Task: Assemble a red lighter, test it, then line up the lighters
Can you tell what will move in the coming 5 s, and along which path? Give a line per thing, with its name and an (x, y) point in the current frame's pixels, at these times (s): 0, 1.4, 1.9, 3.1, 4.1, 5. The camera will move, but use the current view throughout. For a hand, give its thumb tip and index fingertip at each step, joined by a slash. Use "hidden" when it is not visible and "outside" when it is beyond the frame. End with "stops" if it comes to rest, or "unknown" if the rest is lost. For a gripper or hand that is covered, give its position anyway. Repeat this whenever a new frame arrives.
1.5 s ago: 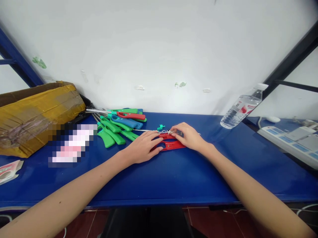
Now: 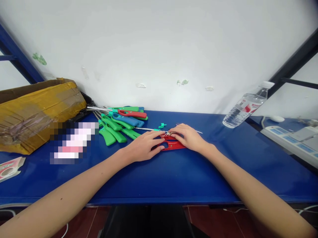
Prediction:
metal nozzle tube with teal collar: (147, 129) (147, 129) (147, 129) (147, 129) (155, 128) (155, 130)
left hand: (163, 147)/(166, 141) (163, 148)/(167, 141) (163, 147)/(167, 141) (164, 147)/(167, 139) (154, 135)/(155, 127) (150, 130)/(156, 130)
right hand: (173, 135)/(167, 134) (174, 136)/(168, 135) (183, 131)/(173, 130) (180, 134)/(173, 134) (175, 139)/(172, 136) (178, 137)/(175, 137)

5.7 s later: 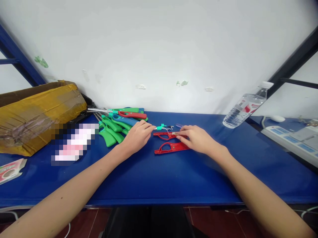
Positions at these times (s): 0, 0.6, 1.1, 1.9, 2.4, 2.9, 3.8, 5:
red lighter shell half with fuel tank: (167, 136) (167, 137) (168, 138) (168, 138) (169, 137) (170, 138) (172, 137) (174, 136)
metal nozzle tube with teal collar: (156, 128) (157, 131) (157, 131) (155, 130) (156, 132) (156, 131) (141, 130) (157, 129)
black piezo igniter with wires: (170, 127) (170, 127) (170, 127) (170, 127) (170, 127) (170, 127) (177, 129) (180, 129)
left hand: (151, 131)/(157, 129) (151, 133)/(158, 131) (151, 133)/(158, 131) (150, 132)/(156, 128) (150, 134)/(155, 132) (158, 137)/(157, 130) (161, 147)/(166, 140) (158, 132)/(159, 128)
right hand: (179, 136)/(175, 135) (178, 136)/(174, 137) (179, 136)/(176, 137) (176, 136)/(173, 133) (175, 136)/(172, 130) (174, 135)/(171, 135) (179, 132)/(175, 130) (181, 128)/(177, 127)

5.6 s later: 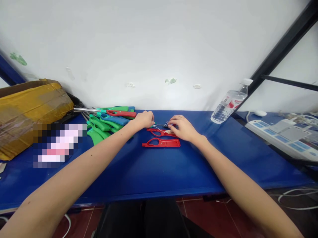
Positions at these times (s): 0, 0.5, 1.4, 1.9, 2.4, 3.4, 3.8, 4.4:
metal nozzle tube with teal collar: (137, 128) (128, 128) stops
small teal trigger piece: (153, 123) (152, 121) (153, 129) (153, 128) (151, 130) (149, 128) (150, 126) (150, 125)
black piezo igniter with wires: (166, 126) (167, 125) (166, 120) (158, 125) stops
left hand: (154, 124)/(153, 123) (151, 122)/(153, 119) (154, 132)/(155, 127) (152, 130)/(155, 125) (153, 132)/(155, 126) (152, 129)/(156, 123) stops
right hand: (170, 126)/(167, 125) (169, 124)/(167, 125) (166, 122)/(164, 122) (161, 126)/(158, 126) (163, 127)/(160, 126) stops

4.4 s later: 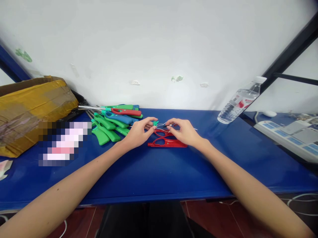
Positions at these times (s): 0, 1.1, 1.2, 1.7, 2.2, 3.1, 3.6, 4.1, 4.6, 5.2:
metal nozzle tube with teal collar: (149, 126) hidden hidden hidden (152, 128) hidden hidden hidden hidden (135, 127)
small teal trigger piece: (155, 124) (158, 130) (158, 130) (157, 135) (156, 135) (157, 129) (155, 126) (157, 126) stops
left hand: (156, 127)/(158, 121) (157, 130)/(159, 125) (158, 129)/(160, 127) (156, 132)/(156, 131) (155, 133)/(157, 134) (157, 132)/(159, 127) (154, 128)/(156, 123) (159, 129)/(159, 125) (160, 129)/(159, 127) (160, 129)/(161, 128)

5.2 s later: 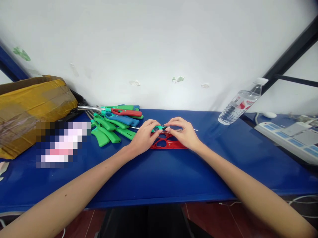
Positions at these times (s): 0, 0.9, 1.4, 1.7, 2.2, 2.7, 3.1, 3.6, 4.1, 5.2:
right hand: (166, 129)/(165, 126) (167, 131)/(169, 132) (167, 132)/(169, 133) (167, 131)/(169, 132) (166, 133)/(168, 134) (165, 133)/(167, 132) (165, 136)/(164, 126) (164, 137)/(163, 129) (164, 134)/(168, 134) (167, 135)/(162, 135)

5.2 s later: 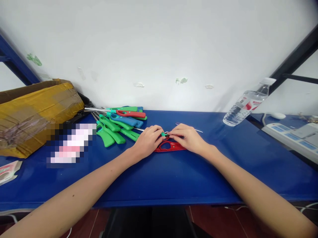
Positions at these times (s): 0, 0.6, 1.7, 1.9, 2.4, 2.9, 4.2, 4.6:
metal nozzle tube with teal collar: (140, 130) (140, 130) (140, 130) (140, 130) (154, 133) (153, 133) (154, 133) (156, 130)
left hand: (164, 137)/(164, 136) (164, 137)/(166, 136) (160, 136)/(165, 133) (157, 135)/(165, 132) (154, 133)/(161, 129) (152, 133)/(157, 133) (152, 131)/(159, 131) (154, 128)/(161, 128)
right hand: (171, 136)/(166, 137) (171, 136)/(167, 137) (170, 135)/(167, 137) (169, 135)/(167, 136) (171, 135)/(165, 136) (170, 135)/(165, 137) (174, 134)/(170, 137) (176, 133)/(172, 134)

